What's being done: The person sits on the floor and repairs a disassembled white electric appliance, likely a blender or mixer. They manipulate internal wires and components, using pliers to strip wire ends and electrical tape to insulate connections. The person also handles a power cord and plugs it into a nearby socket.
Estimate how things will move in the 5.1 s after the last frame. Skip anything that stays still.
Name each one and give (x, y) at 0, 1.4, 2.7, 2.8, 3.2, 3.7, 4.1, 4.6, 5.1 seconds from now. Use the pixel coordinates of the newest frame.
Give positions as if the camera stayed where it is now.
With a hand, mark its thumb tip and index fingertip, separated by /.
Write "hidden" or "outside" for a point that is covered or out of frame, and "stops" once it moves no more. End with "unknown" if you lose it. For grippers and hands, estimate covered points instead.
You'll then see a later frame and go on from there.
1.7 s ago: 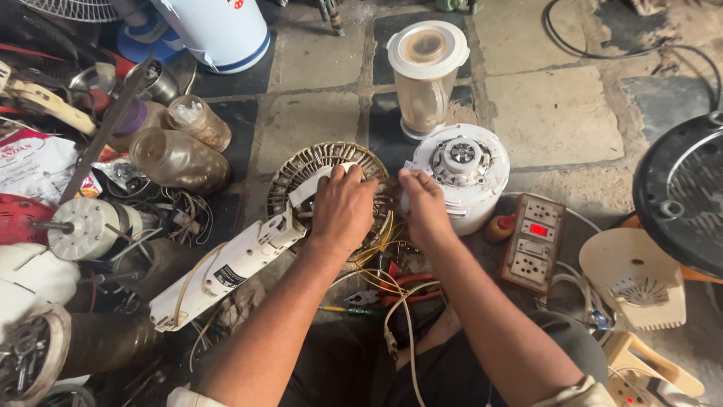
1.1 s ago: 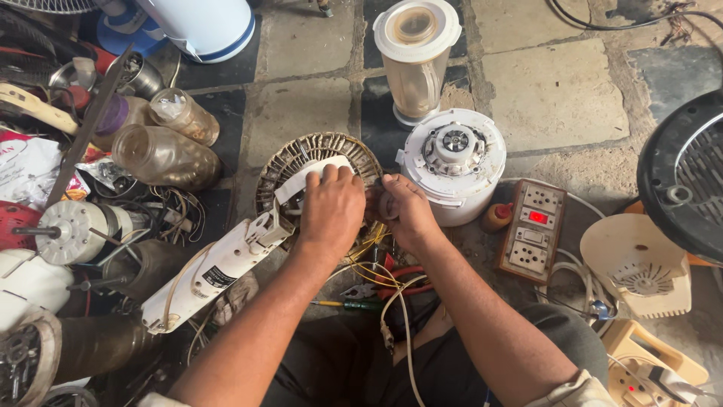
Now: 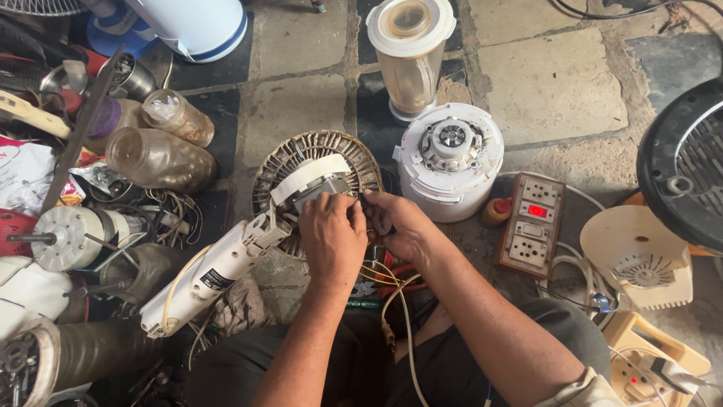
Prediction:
roll of electrical tape: (381, 222) (377, 197) (381, 199) (382, 198) (379, 199) (375, 199) (381, 194) hidden hidden
yellow motor wires: (374, 262) (383, 242) (386, 247) (385, 247) (387, 252) (385, 249) (385, 242) stops
left hand: (358, 205)/(350, 203) (360, 195)/(350, 191) (358, 187)/(347, 193) (357, 187)/(346, 196) (347, 189)/(342, 195) (358, 186)/(350, 189) (367, 198)/(358, 193) (358, 188)/(352, 191) (360, 187)/(355, 191)
right hand: (369, 191)/(365, 200) (362, 197)/(362, 198) (360, 203)/(367, 198) (360, 201)/(369, 193) (374, 201)/(380, 187) (370, 204)/(375, 188) (376, 191)/(374, 180) (365, 191)/(361, 193) (363, 201)/(366, 192)

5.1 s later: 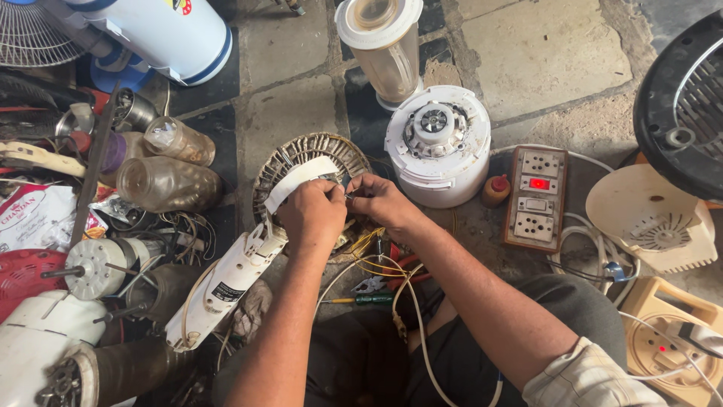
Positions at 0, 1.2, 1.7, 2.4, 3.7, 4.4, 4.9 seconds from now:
yellow motor wires: (365, 241) (365, 243) (362, 248) (364, 246) (370, 237) (373, 232) (377, 230)
left hand: (340, 189)/(336, 193) (343, 199)/(335, 192) (340, 186)/(332, 189) (339, 186)/(333, 188) (342, 194)/(348, 178) (350, 201)/(340, 189) (351, 200)/(344, 190)
right hand: (347, 202)/(349, 192) (351, 204)/(347, 191) (342, 203)/(354, 185) (345, 202)/(353, 189) (367, 191)/(357, 180) (378, 176)/(370, 162) (380, 176)/(371, 163)

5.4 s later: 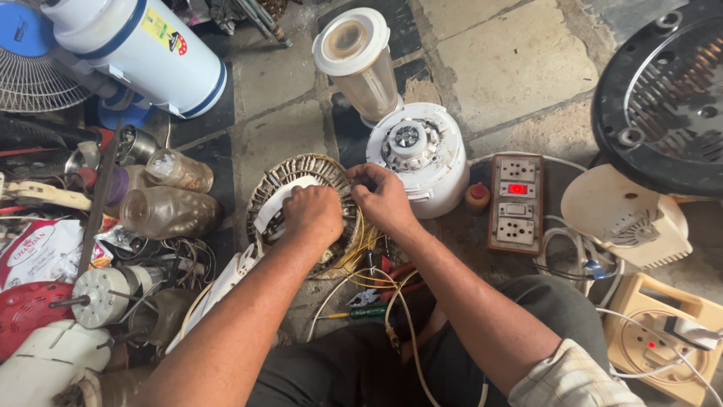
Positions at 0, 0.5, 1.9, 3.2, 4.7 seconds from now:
roll of electrical tape: hidden hidden (314, 316) (286, 301) hidden
yellow motor wires: (361, 241) (361, 237) (356, 248) (356, 248) (358, 275)
left hand: (331, 217)/(323, 208) (329, 208)/(319, 202) (306, 327)/(298, 318) (296, 298)/(293, 310) (284, 283)/(254, 208)
right hand: (358, 189)/(350, 176) (359, 189)/(352, 176) (312, 340)/(305, 301) (304, 313)/(298, 296) (330, 269)/(326, 273)

